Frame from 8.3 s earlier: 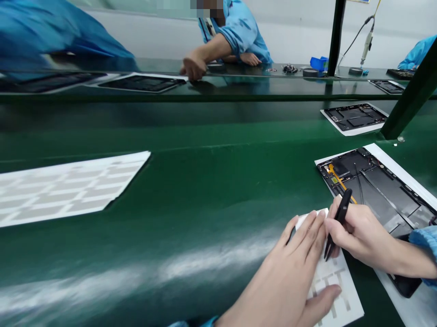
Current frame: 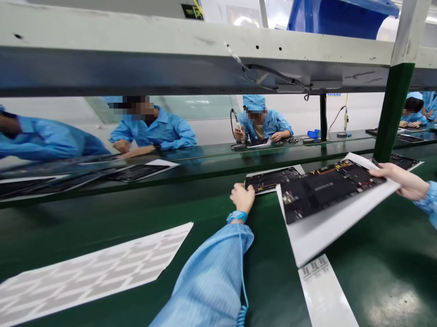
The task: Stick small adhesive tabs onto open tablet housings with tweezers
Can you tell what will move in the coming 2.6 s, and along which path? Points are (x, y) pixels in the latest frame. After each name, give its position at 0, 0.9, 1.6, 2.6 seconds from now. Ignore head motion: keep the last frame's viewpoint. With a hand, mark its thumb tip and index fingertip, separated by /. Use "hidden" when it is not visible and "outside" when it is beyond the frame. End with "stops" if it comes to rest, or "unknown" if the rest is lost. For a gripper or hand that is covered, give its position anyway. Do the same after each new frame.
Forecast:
black tweezers: hidden hidden (336, 282) (338, 272)
open black tablet housing on white sheet: (273, 180) (265, 188) stops
open black tablet housing on white sheet: (331, 190) (392, 280) (378, 262) (378, 262)
right hand: (365, 171)/(361, 170) (349, 202)/(349, 201) (322, 304)/(332, 304) (325, 284)/(333, 291)

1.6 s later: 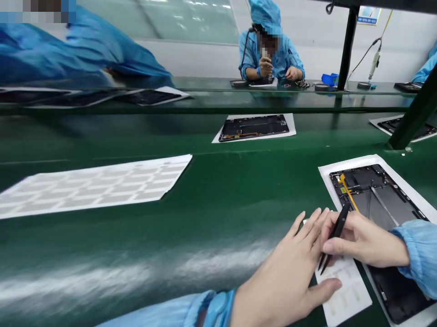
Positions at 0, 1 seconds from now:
black tweezers: (335, 236) (338, 227)
left hand: (334, 285)/(336, 217) (339, 290)/(338, 230)
right hand: (317, 254)/(327, 253) (321, 235)/(329, 241)

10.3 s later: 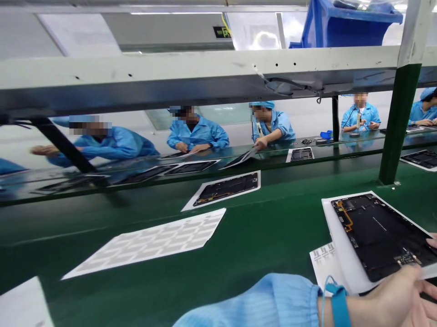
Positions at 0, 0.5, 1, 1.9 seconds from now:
black tweezers: hidden hidden (404, 247) (358, 242)

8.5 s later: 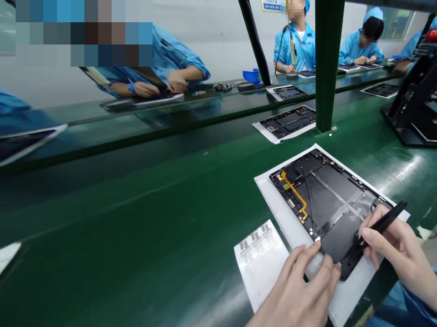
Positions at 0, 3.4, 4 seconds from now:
open black tablet housing on white sheet: (290, 122) (298, 169) (342, 215)
left hand: (322, 289)/(336, 270) (318, 179)/(333, 180) (297, 297)/(305, 256)

